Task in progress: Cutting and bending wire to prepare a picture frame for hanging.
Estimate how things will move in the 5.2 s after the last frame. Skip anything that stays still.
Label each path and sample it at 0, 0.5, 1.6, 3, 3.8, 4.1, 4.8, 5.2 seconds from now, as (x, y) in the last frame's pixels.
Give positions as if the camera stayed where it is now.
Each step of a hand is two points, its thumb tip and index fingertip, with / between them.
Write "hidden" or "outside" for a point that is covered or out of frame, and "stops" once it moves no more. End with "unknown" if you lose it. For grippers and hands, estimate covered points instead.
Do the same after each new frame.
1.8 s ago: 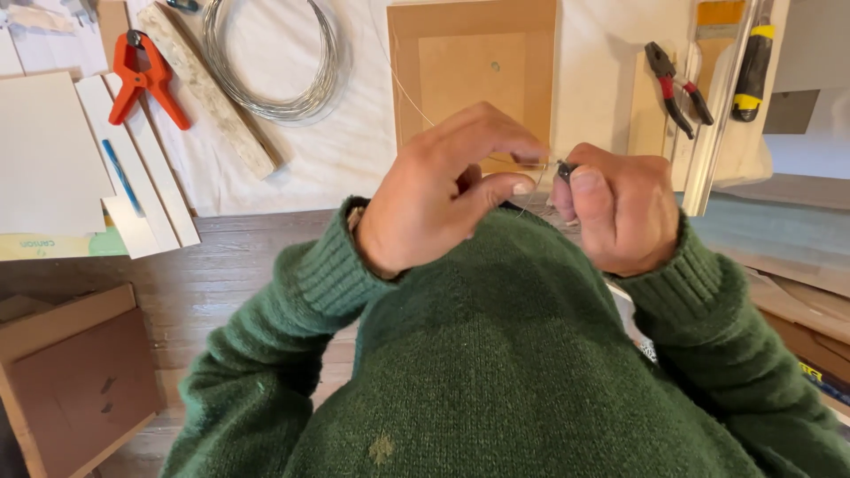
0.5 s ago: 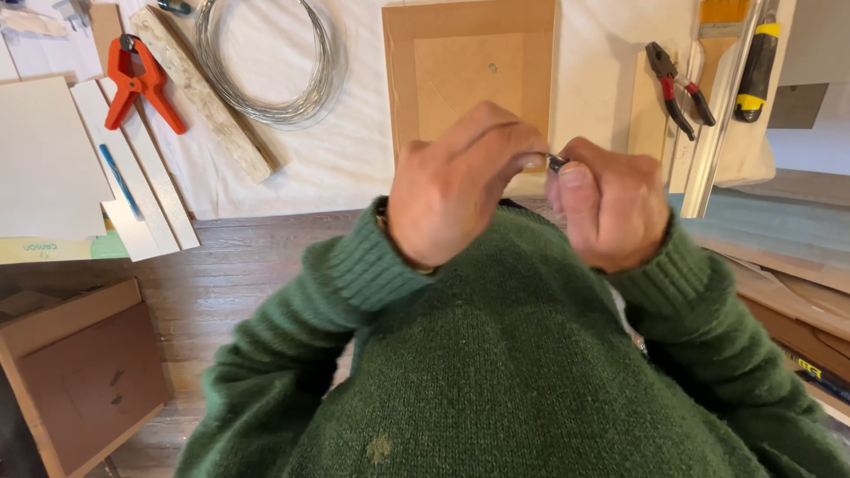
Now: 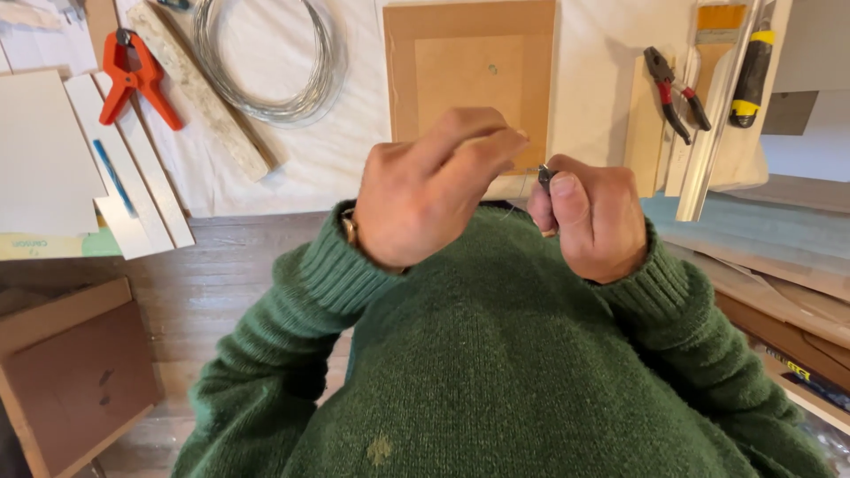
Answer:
small red-handled pliers: (546, 181) (549, 184) (557, 180) (546, 182) (560, 179) (568, 190) (556, 193) (555, 192)
thin piece of wire: (523, 171) (520, 163) (539, 128) (524, 148) (536, 151) (521, 163) (538, 157) (534, 158)
left hand: (500, 167)/(510, 140) (487, 182)/(506, 156) (522, 173)/(535, 135) (525, 164)/(518, 164) (526, 170)/(540, 121) (534, 199)/(528, 67) (524, 194)/(537, 89) (520, 187)/(535, 85)
right hand: (561, 168)/(550, 213) (567, 170)/(547, 216) (585, 166)/(546, 218) (557, 173)/(540, 208) (588, 168)/(548, 215) (586, 182)/(560, 219) (570, 185)/(549, 216) (557, 193)/(543, 212)

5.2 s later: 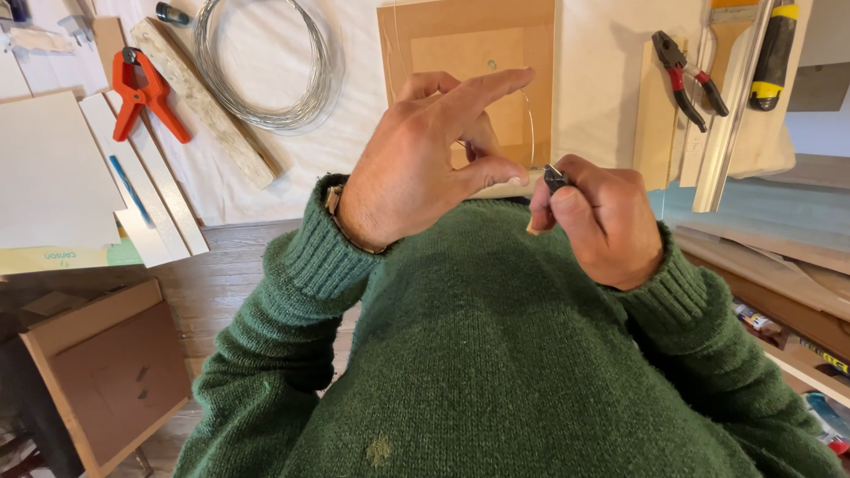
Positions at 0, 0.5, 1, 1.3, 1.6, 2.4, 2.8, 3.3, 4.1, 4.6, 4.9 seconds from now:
small red-handled pliers: (556, 182) (585, 198) (561, 188) (567, 195) (567, 197) (572, 201) (577, 219) (607, 176) (605, 146) (583, 96) (583, 96)
thin piece of wire: (531, 149) (530, 147) (563, 163) (599, 155) (606, 154) (597, 163) (619, 175) (589, 146) (553, 111) (541, 148) (536, 144)
left hand: (517, 180)/(526, 73) (514, 175)/(528, 64) (543, 186)/(578, 86) (565, 193)/(612, 95) (581, 196)/(617, 97) (574, 199)/(608, 111) (583, 209)/(643, 123) (609, 207)/(662, 123) (546, 122)/(549, 117) (537, 149)/(528, 152) (526, 144)/(518, 143)
right hand: (557, 183)/(546, 203) (625, 174)/(587, 187) (567, 192)/(550, 179) (587, 199)/(566, 188) (585, 204)/(579, 192) (584, 210)/(578, 177) (585, 225)/(596, 203) (641, 173)/(620, 177) (647, 146)/(656, 132) (577, 163)/(591, 164) (598, 206)/(607, 209)

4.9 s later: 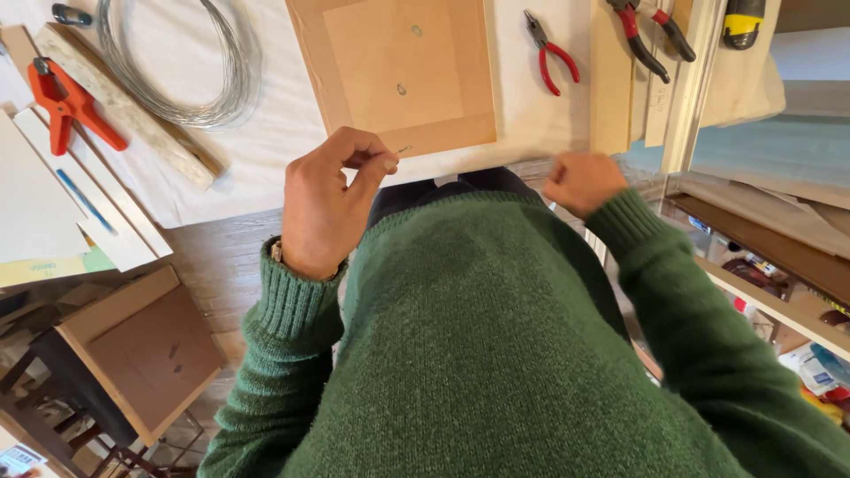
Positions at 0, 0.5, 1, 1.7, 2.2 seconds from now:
thin piece of wire: (396, 154) (353, 123) (394, 124) (384, 132) (376, 148)
large black and red pliers: (643, 24) (643, 24) (643, 24) (613, 22) (679, 37)
left hand: (384, 156)/(376, 155) (346, 134)/(341, 133) (381, 131)/(383, 125) (381, 129)/(369, 128) (373, 148)/(364, 149)
right hand: (545, 183)/(558, 184) (615, 289)/(613, 291) (565, 271)/(565, 272) (590, 50)/(620, 22) (630, 49)/(634, 46)

